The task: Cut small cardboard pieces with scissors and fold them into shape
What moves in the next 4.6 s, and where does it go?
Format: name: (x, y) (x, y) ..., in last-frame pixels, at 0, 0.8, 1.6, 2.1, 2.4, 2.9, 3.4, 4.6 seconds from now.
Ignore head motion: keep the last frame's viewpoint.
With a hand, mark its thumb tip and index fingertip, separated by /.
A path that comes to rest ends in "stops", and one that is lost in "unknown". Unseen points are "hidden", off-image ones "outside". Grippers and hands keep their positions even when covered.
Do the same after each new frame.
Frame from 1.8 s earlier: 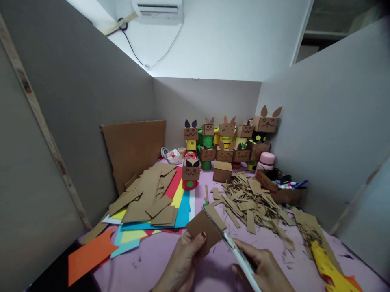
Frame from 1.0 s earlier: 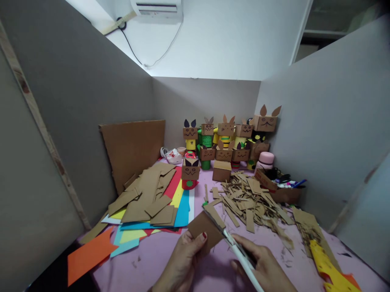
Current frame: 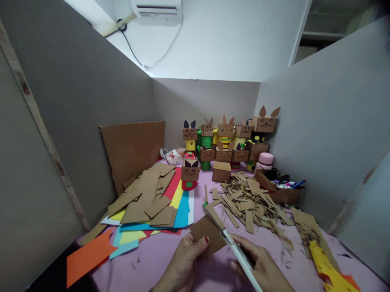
white-handled scissors: (232, 244) (231, 245) (233, 240) (233, 236) (234, 232) stops
small cardboard square: (208, 235) (196, 225) (198, 226) (204, 233) (221, 259) (226, 271) (224, 257) (228, 264)
left hand: (211, 238)/(214, 224) (199, 227)/(197, 216) (199, 227)/(198, 220) (206, 235)/(205, 228) (224, 266)/(228, 257) (221, 282)/(221, 288) (221, 265)/(221, 268) (221, 259)/(223, 255)
right hand: (232, 265)/(224, 240) (232, 271)/(224, 241) (236, 258)/(231, 233) (244, 247)/(238, 232) (237, 245)/(230, 236) (239, 263)/(235, 268) (234, 259)/(231, 259) (231, 261)/(230, 267)

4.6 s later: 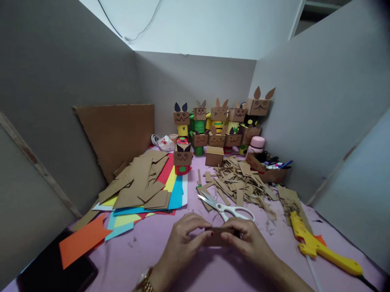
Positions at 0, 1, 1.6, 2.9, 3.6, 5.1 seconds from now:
small cardboard square: (218, 237) (210, 226) (214, 237) (212, 239) (212, 247) (212, 249)
left hand: (211, 234)/(213, 230) (209, 229)/(205, 235) (211, 241)/(206, 249) (220, 243)/(195, 219) (220, 246)/(203, 225) (225, 246)/(212, 231)
right hand: (221, 234)/(220, 240) (219, 230)/(215, 230) (217, 226)/(212, 225) (216, 240)/(214, 250) (215, 240)/(215, 254) (218, 242)/(216, 254)

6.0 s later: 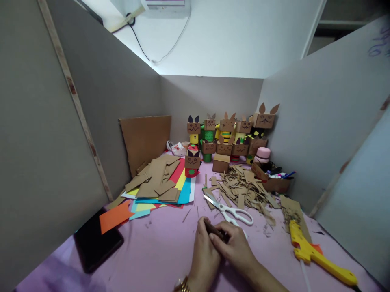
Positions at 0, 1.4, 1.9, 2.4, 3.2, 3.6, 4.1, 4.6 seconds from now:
white-handled scissors: (226, 210) (224, 209) (226, 209) (222, 215) stops
small cardboard square: (214, 231) (208, 208) (200, 202) (190, 196) (195, 198) (195, 199) (195, 199) (198, 201)
left hand: (220, 233)/(214, 225) (209, 203)/(207, 198) (199, 197)/(198, 192) (189, 193)/(187, 188) (195, 194)/(193, 187) (193, 195)/(192, 189) (194, 195)/(193, 189) (196, 196)/(197, 190)
right hand: (213, 235)/(211, 235) (229, 213)/(228, 208) (232, 220)/(227, 205) (222, 230)/(219, 209) (219, 229)/(218, 208) (221, 230)/(219, 209) stops

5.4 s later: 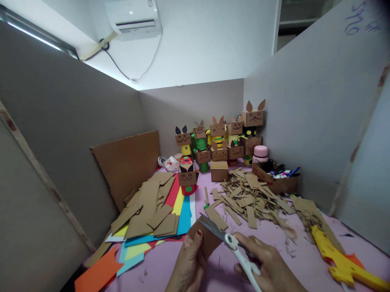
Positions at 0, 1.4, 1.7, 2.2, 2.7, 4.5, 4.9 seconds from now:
white-handled scissors: (236, 248) (235, 246) (237, 247) (235, 248) (236, 246) (250, 217) (250, 217)
small cardboard square: (205, 237) (208, 238) (210, 239) (209, 240) (214, 243) hidden (225, 249)
left hand: (202, 229)/(202, 215) (204, 232)/(204, 223) (207, 231)/(207, 218) (205, 233)/(206, 223) (211, 236)/(213, 222) (156, 217)/(158, 207) (177, 233)/(176, 226)

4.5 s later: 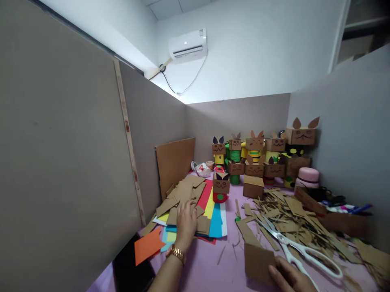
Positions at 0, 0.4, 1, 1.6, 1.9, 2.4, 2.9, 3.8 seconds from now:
white-handled scissors: (290, 246) (290, 246) (290, 246) (290, 246) (290, 246) (290, 246) (290, 246) (286, 237)
small cardboard square: hidden (259, 261) (255, 270) (265, 274) (269, 262) (256, 273) (261, 268) (222, 230)
small stack of cardboard squares: (199, 225) (198, 222) (200, 210) (247, 253) (264, 251) (254, 274) (257, 271) (220, 232)
left hand: (195, 209)/(196, 201) (212, 229)/(210, 223) (203, 217)/(205, 208) (262, 282)/(265, 274) (246, 259)/(247, 242) (259, 275)/(251, 234) (263, 273)/(270, 260) (222, 219)/(224, 214)

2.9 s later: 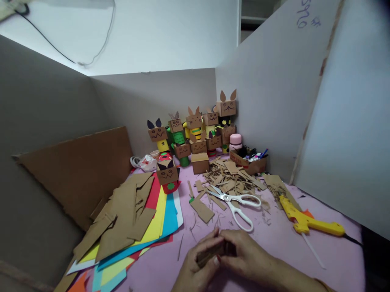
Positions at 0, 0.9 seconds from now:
small cardboard square: (214, 252) (173, 235)
small stack of cardboard squares: (213, 251) (173, 235)
left hand: (217, 258)/(221, 237) (170, 223)/(172, 214)

